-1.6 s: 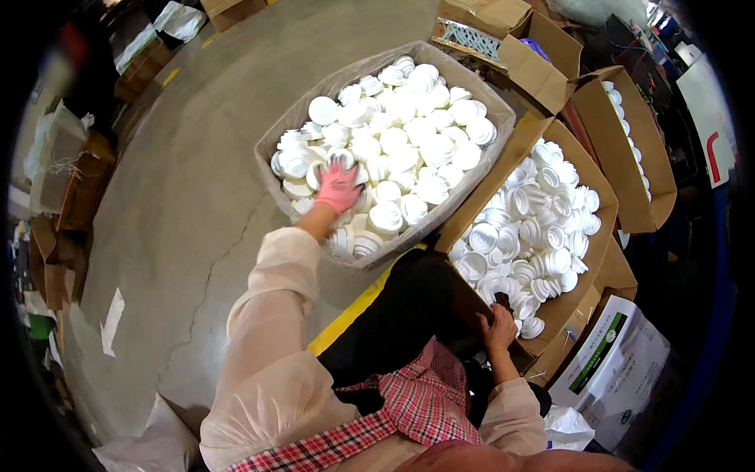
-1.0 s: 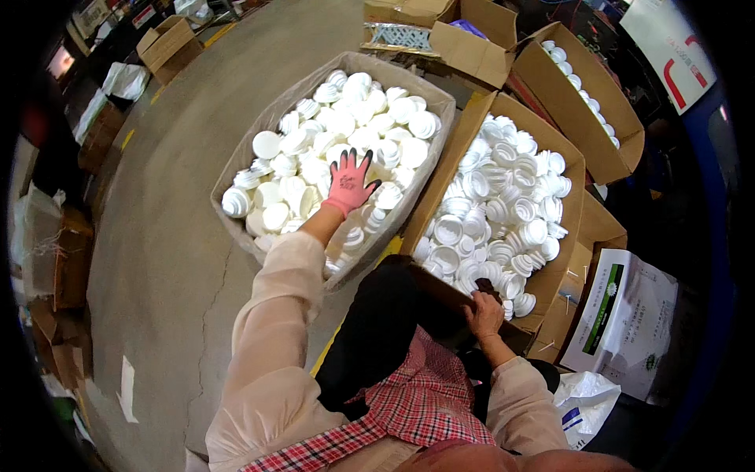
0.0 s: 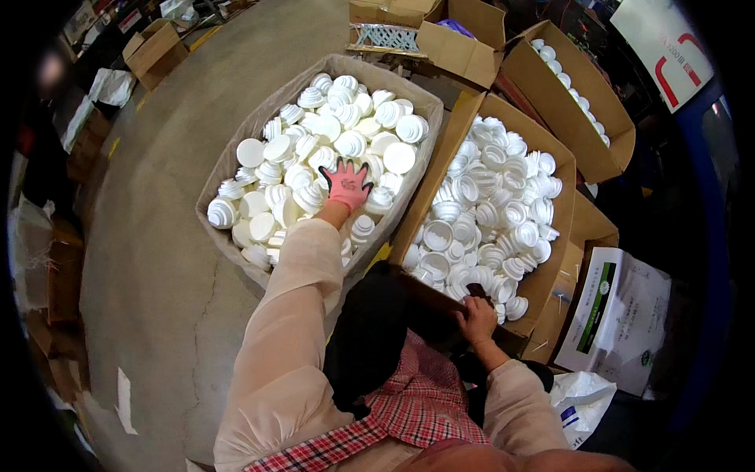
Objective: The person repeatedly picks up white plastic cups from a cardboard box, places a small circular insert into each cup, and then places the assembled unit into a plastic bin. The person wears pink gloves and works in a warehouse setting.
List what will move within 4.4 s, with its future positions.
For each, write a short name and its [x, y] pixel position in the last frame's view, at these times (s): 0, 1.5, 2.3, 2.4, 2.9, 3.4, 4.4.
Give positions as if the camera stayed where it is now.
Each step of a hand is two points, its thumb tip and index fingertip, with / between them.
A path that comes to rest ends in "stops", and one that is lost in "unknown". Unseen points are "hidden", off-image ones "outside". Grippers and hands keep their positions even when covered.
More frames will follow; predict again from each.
left hand: [362, 190]/[359, 170] [381, 214]/[392, 194] [315, 244]/[309, 216] [314, 258]/[307, 230] [249, 221]/[235, 200] [299, 210]/[284, 191] [477, 314]/[486, 292]
right hand: [457, 314]/[465, 301] [459, 316]/[465, 304] [458, 313]/[465, 300] [458, 312]/[465, 300] [457, 312]/[464, 301] [448, 309]/[456, 299] [529, 321]/[534, 310]

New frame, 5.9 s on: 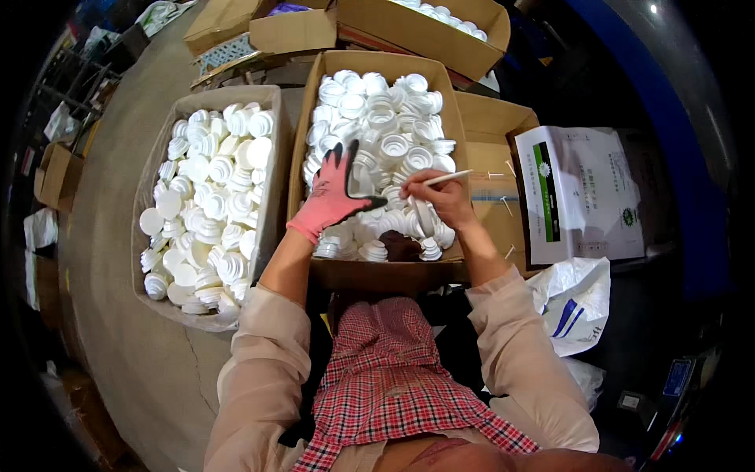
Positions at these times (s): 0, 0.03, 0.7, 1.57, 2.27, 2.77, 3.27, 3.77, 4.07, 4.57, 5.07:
brown cloth: [400, 247] [400, 247] [400, 247] [382, 220] [391, 194] [392, 218] [396, 232] [386, 216] [399, 185] [371, 206] [392, 208]
shallow white plastic cup: [421, 214] [422, 213] [376, 175] [362, 173] [381, 217] hidden hidden hidden hidden hidden hidden
shallow white plastic cup: [392, 230] [392, 230] [392, 230] [392, 230] [392, 230] [392, 230] [347, 219] [361, 177] [363, 179] [365, 176] [364, 183]
left hand: [376, 204]/[365, 155] [373, 201]/[359, 153] [375, 175]/[376, 143] [376, 187]/[346, 150] [377, 193]/[375, 176] [337, 163]/[339, 154] [349, 177]/[333, 167] [360, 170]/[374, 151] [377, 180]/[353, 149] [332, 163]/[369, 168] [350, 187]/[347, 163]
right hand: [408, 193]/[402, 192] [410, 187]/[403, 186] [576, 277]/[581, 270] [395, 209]/[391, 199] [384, 201]/[384, 184] [394, 209]/[399, 198] [388, 219]/[391, 209] [378, 203]/[374, 192] [383, 197]/[401, 169] [374, 222]/[365, 203] [392, 193]/[388, 176]

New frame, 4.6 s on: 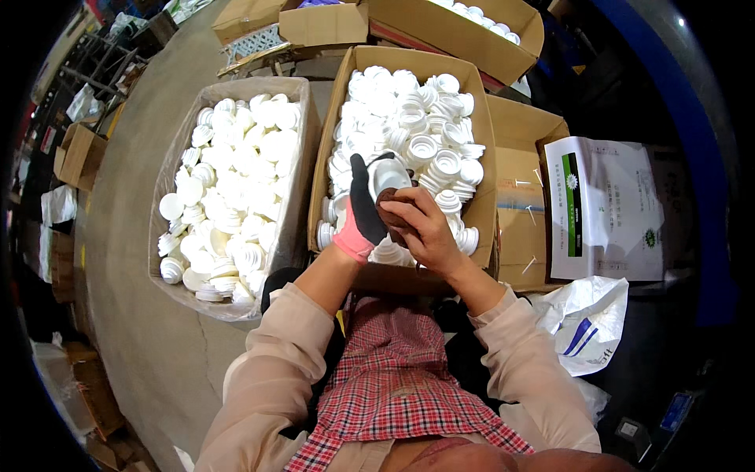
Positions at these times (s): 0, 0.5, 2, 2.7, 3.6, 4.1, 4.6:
brown cloth: [393, 210] [414, 213] [418, 253] stops
shallow white plastic cup: [388, 181] [387, 187] [395, 177] [401, 178] [437, 196] [410, 192] [405, 200]
ribbed white plastic insert: hidden hidden [423, 179] [416, 182] [439, 198] [410, 191] [406, 200]
left hand: [356, 163]/[393, 170] [373, 188]/[371, 163] [418, 198]/[404, 153] [418, 196]/[409, 152] [425, 207]/[406, 183] [394, 175]/[413, 177] [401, 186]/[410, 181]
right hand: [395, 227]/[387, 208] [416, 197]/[413, 179] [423, 209]/[438, 155] [421, 212]/[429, 164] [457, 165]/[445, 182] [411, 230]/[426, 163] [406, 241]/[418, 173]

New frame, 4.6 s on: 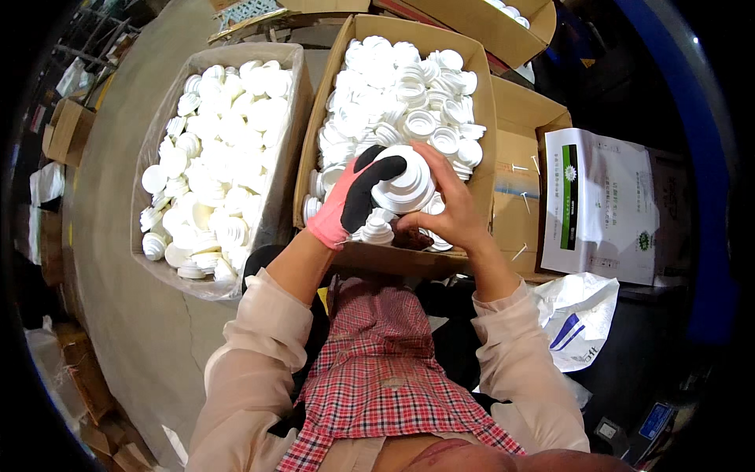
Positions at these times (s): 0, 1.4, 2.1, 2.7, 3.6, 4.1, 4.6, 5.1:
shallow white plastic cup: hidden [351, 196] [325, 129] [353, 142] [388, 158] [383, 154] [424, 174] [388, 167]
ribbed white plastic insert: hidden hidden [383, 208] [436, 137] [407, 161] [401, 158] [431, 176] [392, 166]
left hand: [397, 163]/[407, 158] [283, 135]/[295, 120] [277, 118]/[319, 99] [379, 166]/[361, 110] [403, 176]/[395, 129] [408, 176]/[396, 126] [418, 198]/[400, 159] [375, 150]/[393, 143]
right hand: [399, 223]/[416, 150] [348, 202]/[362, 181] [377, 216]/[392, 199] [444, 164]/[454, 112] [400, 194]/[417, 138] [394, 198]/[410, 139] [466, 142]/[435, 157] [395, 205]/[417, 140]

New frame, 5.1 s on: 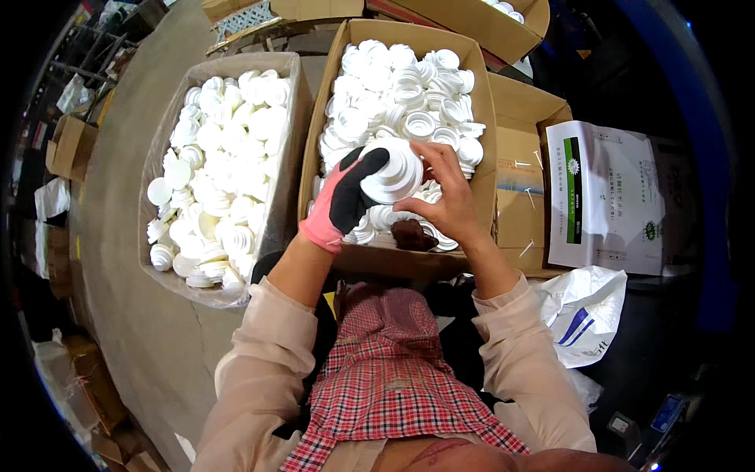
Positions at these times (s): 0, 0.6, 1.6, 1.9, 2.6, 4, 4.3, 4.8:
shallow white plastic cup: [388, 171] [390, 190] [390, 163] [394, 165] [302, 150] [194, 182] hidden hidden
ribbed white plastic insert: [392, 170] [391, 189] [392, 163] [400, 168] [306, 150] hidden hidden hidden
left hand: [374, 155]/[391, 148] [377, 172]/[395, 164] [362, 165]/[385, 140] [390, 177]/[390, 136] [307, 150]/[300, 135] [203, 182]/[180, 182] [198, 168]/[193, 157] [209, 156]/[200, 141]
right hand: [396, 209]/[414, 143] [390, 234]/[407, 158] [395, 223]/[433, 124] [391, 202]/[421, 144] [424, 187]/[428, 162] [393, 256]/[397, 241] stops

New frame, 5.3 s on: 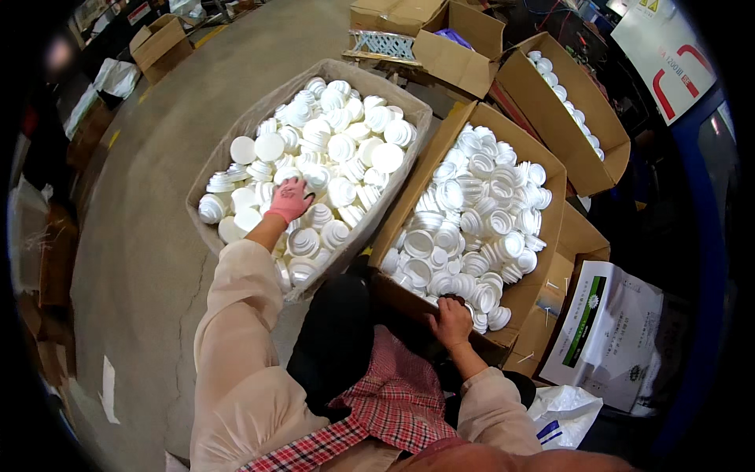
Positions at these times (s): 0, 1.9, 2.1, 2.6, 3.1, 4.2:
white plastic cup with stem: hidden [563, 394] [563, 394] [528, 350] [538, 329] [554, 292]
shallow white plastic cup: hidden [562, 315] [562, 315] [562, 315] [562, 315] [522, 315]
left hand: [313, 200]/[304, 183] [564, 445]/[604, 411] [536, 326]/[542, 306] [459, 297]/[469, 281] [437, 290]/[454, 269] [504, 296]/[506, 283]
right hand: [431, 317]/[442, 307] [465, 297]/[477, 276] [528, 295]/[536, 283] [520, 346]/[525, 352] [530, 340]/[543, 329] [509, 319]/[533, 270]

